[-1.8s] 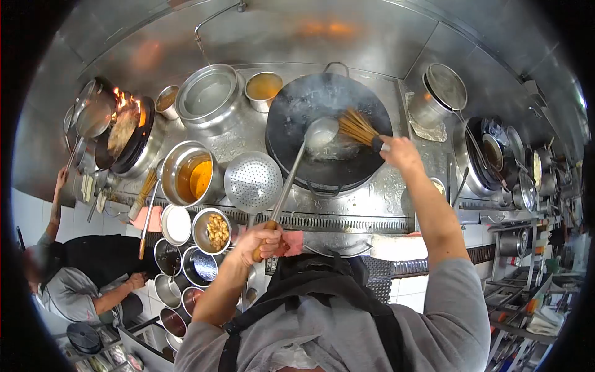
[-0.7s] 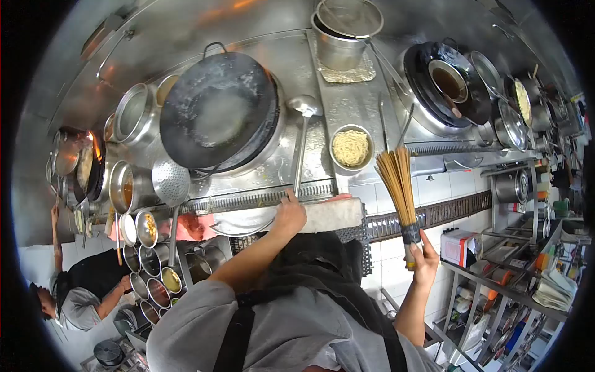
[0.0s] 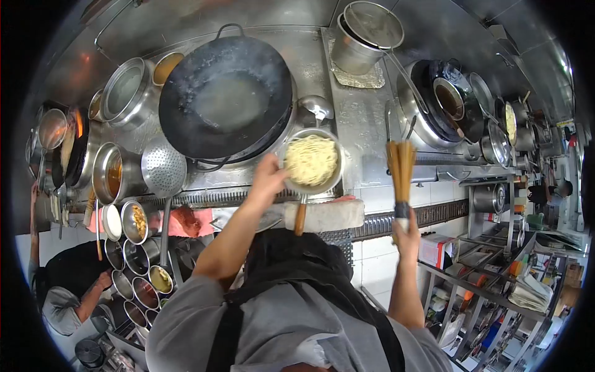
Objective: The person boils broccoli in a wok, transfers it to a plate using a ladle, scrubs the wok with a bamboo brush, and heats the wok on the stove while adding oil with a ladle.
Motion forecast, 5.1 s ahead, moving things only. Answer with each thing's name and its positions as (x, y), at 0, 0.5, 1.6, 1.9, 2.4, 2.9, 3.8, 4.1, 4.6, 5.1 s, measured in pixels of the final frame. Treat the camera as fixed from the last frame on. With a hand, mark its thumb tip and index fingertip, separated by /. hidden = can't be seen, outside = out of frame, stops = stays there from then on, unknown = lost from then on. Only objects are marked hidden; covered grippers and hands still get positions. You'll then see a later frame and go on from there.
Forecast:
large black wok: (226, 99) (226, 99) (226, 99) (226, 99) (222, 100) (204, 126) (204, 111) (200, 114) (208, 102) (200, 104)
bamboo wok brush: (402, 186) (364, 179) (203, 100) (224, 70) (283, 68) (280, 152) (230, 170) (339, 63) (204, 103) (226, 86)
steel bowl of pale noodles: (311, 161) (162, 204) (158, 177) stops
dark red cloth: (185, 221) (185, 221) (181, 218) (163, 224) (198, 177) (160, 196) (150, 211) (159, 171) (197, 162) (186, 215)
left hand: (289, 171)/(283, 165) (155, 222)/(149, 221) (188, 224)/(179, 222) (164, 221)/(168, 214) (190, 161)/(199, 168) (167, 192)/(168, 183) (157, 215)/(142, 201) (166, 176)/(163, 172) (198, 162)/(199, 161) (192, 217)/(180, 213)
right hand: (394, 224)/(408, 209) (365, 214)/(375, 196) (207, 109)/(202, 96) (229, 95)/(230, 83) (301, 87)/(296, 71) (325, 182)/(319, 161) (273, 193)/(267, 170) (341, 104)/(351, 88) (208, 123)/(215, 105) (227, 100)/(234, 88)

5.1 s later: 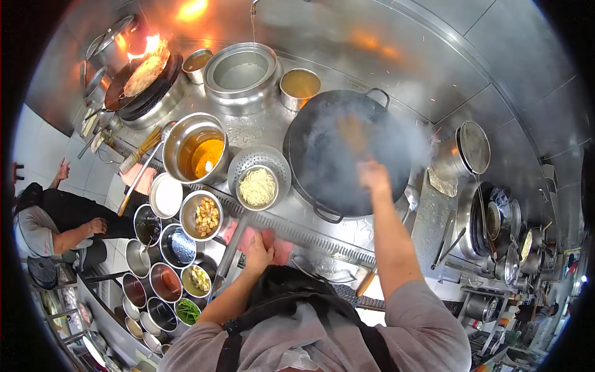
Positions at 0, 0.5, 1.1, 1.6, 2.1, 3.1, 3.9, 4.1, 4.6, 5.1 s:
large black wok: (349, 153) (349, 153) (354, 152) (354, 151) (359, 164) (362, 182) (353, 174) (355, 163) (354, 151) (354, 151)
long steel ladle with wooden grip: (402, 223) (402, 223) (402, 223) (402, 223) (402, 223) (393, 241) (247, 141) (220, 109) (229, 91) (272, 56)
bamboo wok brush: (356, 141) (370, 138) (363, 129) (385, 127) (453, 175) (392, 258) stops
left hand: (274, 244)/(262, 234) (269, 246)/(252, 230) (346, 224)/(339, 224) (346, 224)/(341, 223) (352, 233)/(343, 234) (372, 257)/(372, 252) (265, 201)/(258, 194) (226, 149)/(223, 151) (235, 109)/(234, 112) (286, 48)/(281, 51)
right hand: (368, 163)/(373, 155) (371, 159)/(381, 147) (370, 155)/(378, 145) (391, 164)/(399, 152) (450, 221)/(462, 211) (378, 279)/(389, 270) (335, 250)/(336, 239) (335, 239)/(334, 229) (356, 271)/(365, 255) (376, 323)/(381, 318)

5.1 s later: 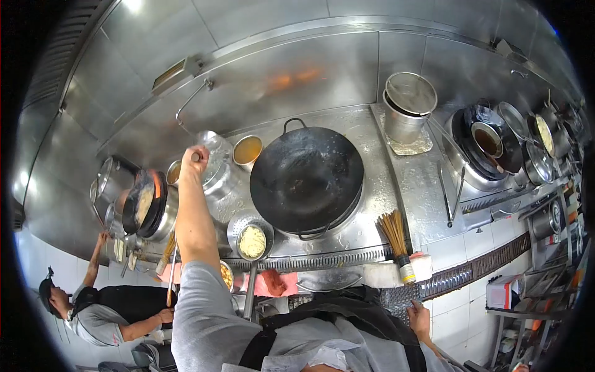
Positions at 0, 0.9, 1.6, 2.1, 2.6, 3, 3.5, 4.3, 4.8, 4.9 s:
long steel ladle with wooden grip: (205, 149) (319, 123) (461, 286) (445, 355) (522, 320) (516, 322) (535, 294) (559, 248) (566, 277) (561, 284)
left hand: (198, 144)/(195, 149) (332, 153)/(332, 152) (362, 318)/(364, 304) (422, 313)/(427, 298) (449, 312)/(451, 302) (445, 290)/(440, 285) (466, 269)/(461, 268) (562, 239)/(559, 239) (567, 268)/(564, 268) (562, 276)/(560, 276)
right hand: (410, 309)/(414, 301) (448, 280)/(449, 272) (452, 333)/(462, 319) (433, 364)/(434, 364) (493, 351)/(496, 353) (487, 347)/(484, 349) (490, 339)/(487, 345) (545, 285)/(543, 287) (550, 301)/(551, 302) (547, 307)/(548, 308)

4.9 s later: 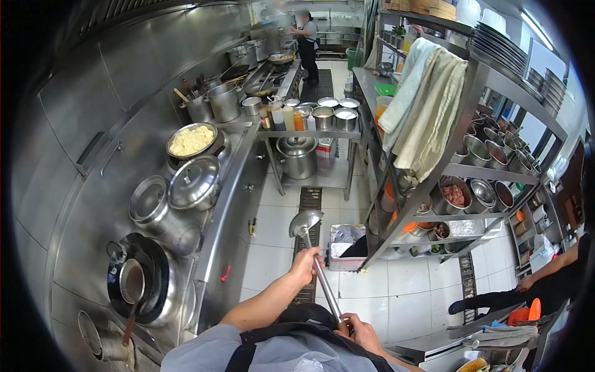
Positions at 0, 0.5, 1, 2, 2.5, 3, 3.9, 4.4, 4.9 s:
long steel ladle with wooden grip: (321, 275) (316, 276) (261, 236) (309, 225) (336, 296) (393, 332) (384, 348) outside hidden
left hand: (319, 249)/(317, 252) (315, 252)/(311, 263) (257, 214)/(258, 226) (316, 196)/(310, 208) (343, 256)/(335, 268) (346, 333)/(344, 321) (411, 150)/(401, 138) (382, 199)/(376, 191) outside
right hand: (336, 331)/(345, 319) (365, 324)/(364, 327) (314, 283)/(315, 280) (308, 306)/(313, 306) (334, 370)/(343, 358) outside outside outside outside

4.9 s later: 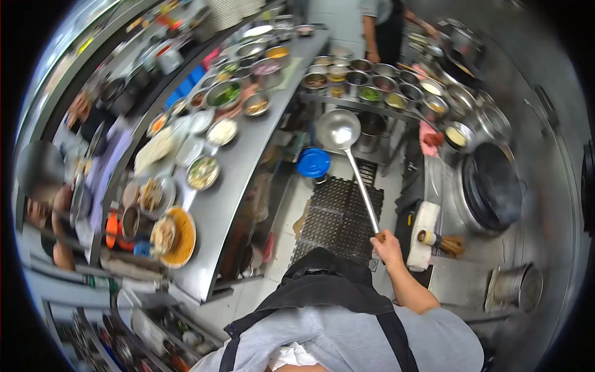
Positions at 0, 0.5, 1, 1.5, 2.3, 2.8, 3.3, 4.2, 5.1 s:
long steel ladle with wooden grip: (360, 181) (393, 192) (471, 147) (491, 355) (486, 360) (533, 275) (500, 191) (486, 369) (489, 356)
left hand: (255, 291)/(253, 292) (282, 223)/(278, 221) (310, 162)/(311, 161) (359, 153)/(359, 154) (395, 184)/(393, 185) (379, 181)/(377, 182) (402, 153)/(399, 156) (474, 173)/(479, 169) (381, 168)/(385, 164)
right hand: (373, 238)/(378, 238) (387, 231)/(389, 232) (449, 179)/(452, 174) (473, 347)/(471, 352) (476, 367)/(474, 366) (517, 298)/(516, 293) (484, 207)/(489, 209) (470, 364)/(467, 369) (478, 365)/(475, 364)

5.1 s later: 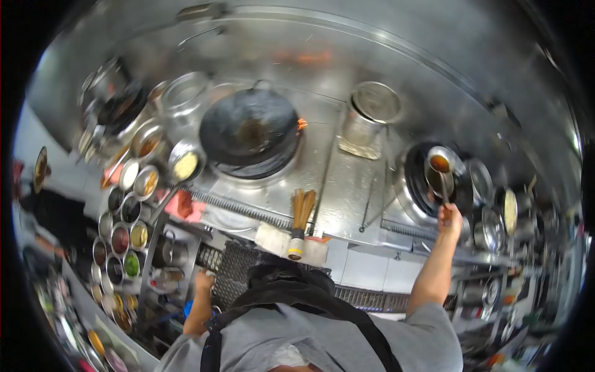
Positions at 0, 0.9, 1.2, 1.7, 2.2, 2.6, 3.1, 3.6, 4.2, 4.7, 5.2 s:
long steel ladle with wooden grip: (443, 189) (233, 163) (229, 119) (321, 122) (458, 198) (450, 198) (445, 178) (316, 158) (241, 114) (286, 154) (252, 161)
left hand: (212, 277)/(207, 270) (201, 313)/(199, 312) (204, 327)/(203, 327) (200, 313)/(200, 311) (233, 311)/(231, 306) (232, 315)/(230, 312) (237, 308)/(234, 306) (217, 313)/(220, 310) (208, 330)/(209, 325) (209, 313)/(211, 309) (214, 312)/(213, 307)
right hand: (448, 203)/(447, 205) (257, 179)/(256, 179) (234, 131)/(235, 133) (339, 165)/(343, 147) (448, 217)/(449, 216) (443, 209)/(441, 210) (450, 197)/(448, 198) (349, 191)/(341, 187) (245, 135)/(248, 136) (328, 195)/(324, 173) (274, 195)/(276, 183)

